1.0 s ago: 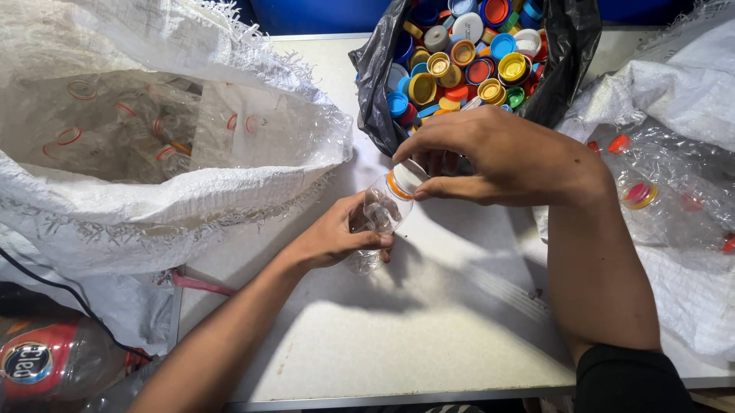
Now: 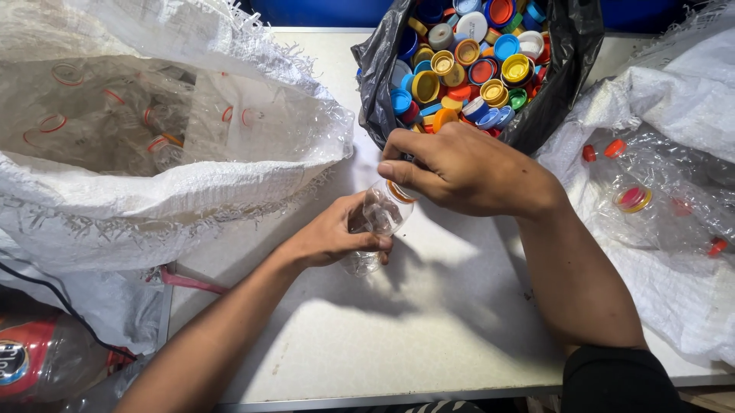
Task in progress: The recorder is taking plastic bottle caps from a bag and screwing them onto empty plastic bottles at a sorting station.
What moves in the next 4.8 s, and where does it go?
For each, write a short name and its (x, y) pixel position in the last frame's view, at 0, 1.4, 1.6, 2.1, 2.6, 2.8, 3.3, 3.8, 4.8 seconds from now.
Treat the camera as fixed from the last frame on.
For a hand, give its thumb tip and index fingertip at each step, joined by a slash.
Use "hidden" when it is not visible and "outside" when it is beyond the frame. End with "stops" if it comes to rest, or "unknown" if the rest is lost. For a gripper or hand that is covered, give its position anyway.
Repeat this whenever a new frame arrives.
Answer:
clear plastic bottle with orange neck ring: (378, 223) outside outside outside hidden hidden hidden hidden (705, 245)
large white bottle cap: hidden outside outside outside hidden hidden hidden hidden (710, 269)
left hand: (389, 244)/(397, 218) (392, 224)/(411, 203) (391, 222)/(411, 205) (388, 220)/(404, 204) (397, 217)/(414, 212) (402, 220)/(416, 216) (405, 245)/(410, 229) (396, 258)/(404, 245) (365, 239)/(399, 195)
right hand: (390, 174)/(394, 167) outside outside outside (478, 204)/(472, 145) (334, 203)/(306, 154) (224, 139)/(216, 106) (257, 124)/(214, 110) (390, 158)/(375, 118)

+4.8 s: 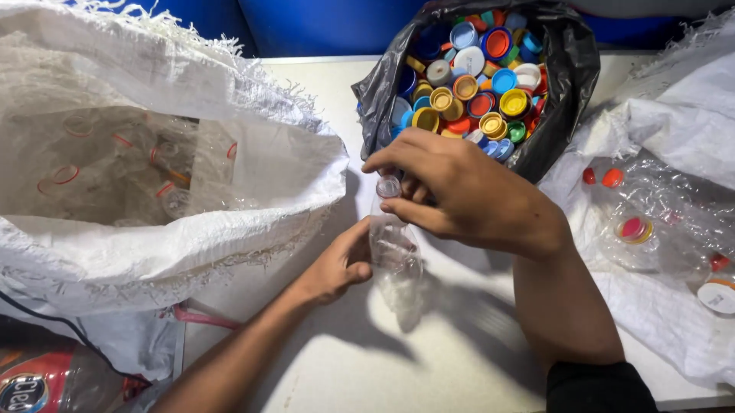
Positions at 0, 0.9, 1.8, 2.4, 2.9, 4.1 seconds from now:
crumpled clear bottle with red neck ring: (397, 258) (382, 259) (380, 260) (376, 266) (377, 270) (373, 273)
left hand: (367, 275)/(401, 223) (380, 241)/(400, 226) (371, 225)/(398, 232) stops
right hand: (390, 201)/(373, 161) (484, 125)/(493, 82) (474, 124)/(478, 99) (525, 76)/(525, 58) (514, 84)/(491, 69) (466, 91)/(476, 74)

